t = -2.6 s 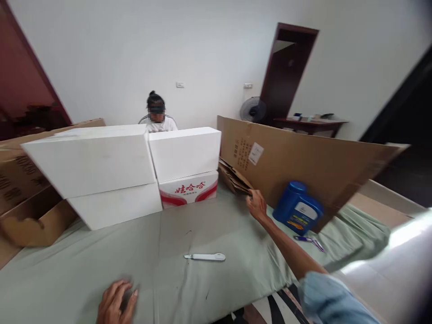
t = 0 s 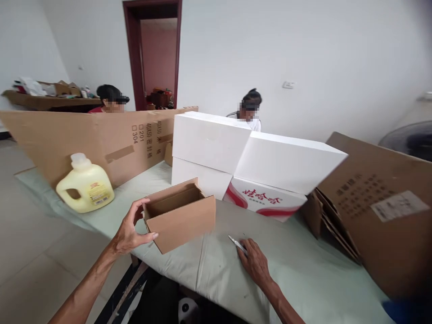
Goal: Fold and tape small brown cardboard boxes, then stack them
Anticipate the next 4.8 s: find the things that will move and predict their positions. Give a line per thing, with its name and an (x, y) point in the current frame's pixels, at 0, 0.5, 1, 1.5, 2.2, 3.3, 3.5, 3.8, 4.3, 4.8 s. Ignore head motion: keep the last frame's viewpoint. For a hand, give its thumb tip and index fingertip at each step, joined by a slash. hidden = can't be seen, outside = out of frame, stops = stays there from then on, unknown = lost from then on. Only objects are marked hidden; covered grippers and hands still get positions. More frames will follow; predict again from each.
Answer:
white utility knife: (239, 246) (239, 246) (239, 246) (239, 246) (255, 227) (235, 233) (273, 236) (251, 262) (289, 289) (289, 289)
small brown cardboard box: (180, 216) (213, 252) (212, 262) (213, 237) (206, 236) (198, 231) (201, 231) (207, 232) (219, 236) (212, 232)
left hand: (155, 230)/(149, 201) (175, 219)/(179, 217) (177, 221)/(175, 228) (177, 254)/(178, 213) (178, 257)/(171, 232) (175, 257)/(174, 231) (176, 254)/(177, 225) (177, 250)/(181, 216) (174, 255)/(186, 216) (165, 260)/(187, 220)
right hand: (240, 245)/(239, 244) (220, 290)/(241, 240) (218, 266)/(223, 226) (240, 234)/(236, 221) (258, 238)/(253, 239) (244, 235)/(256, 247) (275, 240)/(275, 239) (256, 266)/(255, 269) (219, 259)/(217, 227) (219, 245)/(217, 229)

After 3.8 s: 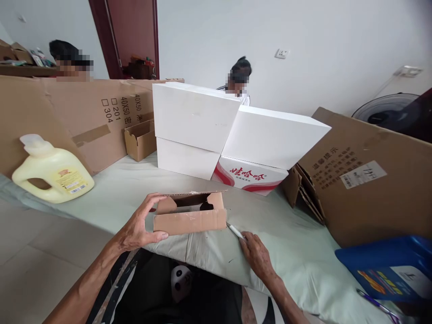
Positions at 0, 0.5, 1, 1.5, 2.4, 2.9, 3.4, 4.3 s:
white utility knife: (237, 233) (273, 265) stops
small brown cardboard box: (190, 214) (189, 213) (185, 210) (183, 213) (175, 216) (174, 214) (176, 213) (179, 215)
left hand: (165, 231)/(167, 198) (161, 236)/(173, 198) (152, 241)/(174, 201) (150, 250)/(166, 200) (151, 220)/(123, 195) (151, 218)/(123, 195) (153, 224)/(130, 196) (156, 226)/(133, 197)
right hand: (241, 236)/(240, 238) (205, 235)/(204, 205) (206, 222)/(204, 208) (217, 219)/(226, 225) (211, 239)/(223, 240) (206, 232)/(209, 213) (223, 213)/(212, 202) (207, 215)/(211, 208)

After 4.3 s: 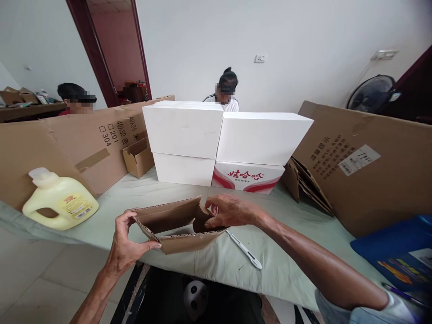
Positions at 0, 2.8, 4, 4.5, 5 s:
small brown cardboard box: (179, 226) (304, 182) hidden hidden hidden
small brown cardboard box: (138, 158) (138, 158) (138, 158) (138, 158) (114, 176)
right hand: (207, 223)/(210, 215) (305, 202)/(311, 201) unknown

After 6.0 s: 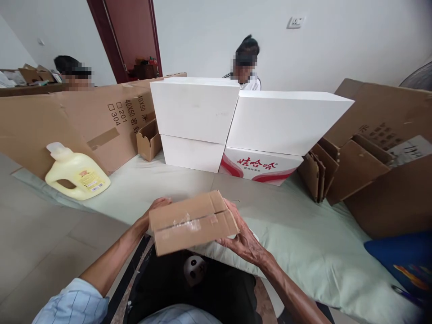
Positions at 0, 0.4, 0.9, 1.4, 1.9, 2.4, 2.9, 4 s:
white utility knife: (236, 216) (236, 216) (222, 211) (210, 207) (201, 215) (208, 212) (256, 199) hidden
small brown cardboard box: (193, 223) (196, 211) (199, 212) (202, 216) (201, 220) (200, 217) (193, 214) (193, 210)
left hand: (172, 200)/(173, 205) (166, 228)/(162, 191) (171, 231)/(164, 197) (174, 239)/(165, 204) (176, 244)/(168, 206) (173, 239)/(165, 205) (167, 233)/(165, 202) (162, 222)/(159, 191)
right hand: (217, 239)/(221, 199) (217, 227)/(218, 204) (243, 222)/(244, 226) (220, 206)/(219, 210) (205, 212)/(208, 218) (211, 205)/(228, 216) (258, 204)/(260, 211) (223, 230)/(223, 233)

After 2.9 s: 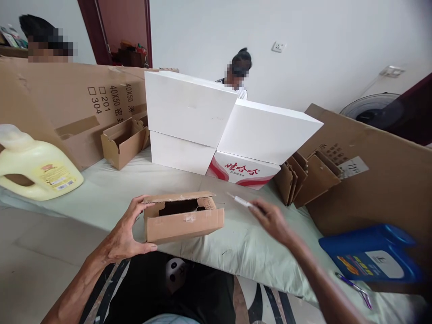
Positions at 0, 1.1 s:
left hand: (155, 238)/(154, 205) (150, 227)/(148, 193)
right hand: (246, 208)/(246, 214) (216, 235)/(217, 237)

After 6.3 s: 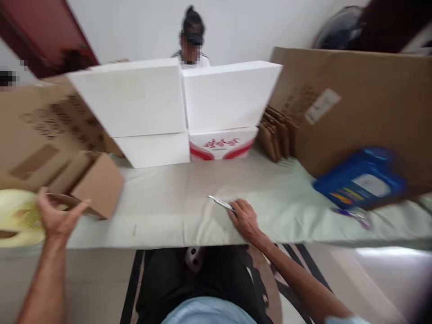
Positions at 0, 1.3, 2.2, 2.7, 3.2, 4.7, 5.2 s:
white utility knife: (223, 204) (208, 190) (211, 182) (202, 179) (214, 192) (203, 167) (196, 170)
small brown cardboard box: (88, 184) (163, 205) (179, 214) (173, 214) (179, 215) (183, 208) (190, 204)
left hand: (89, 197)/(56, 184) (153, 226)/(133, 197) (160, 241)/(145, 199) (148, 209)/(145, 201) (153, 229)/(155, 208) (156, 231)/(142, 201) (168, 223)/(150, 195)
right hand: (226, 207)/(226, 208) (203, 191)/(201, 195) (208, 183)/(202, 188) (200, 186)/(198, 192) (213, 194)/(209, 195) (202, 168)/(202, 175) (200, 172)/(204, 176)

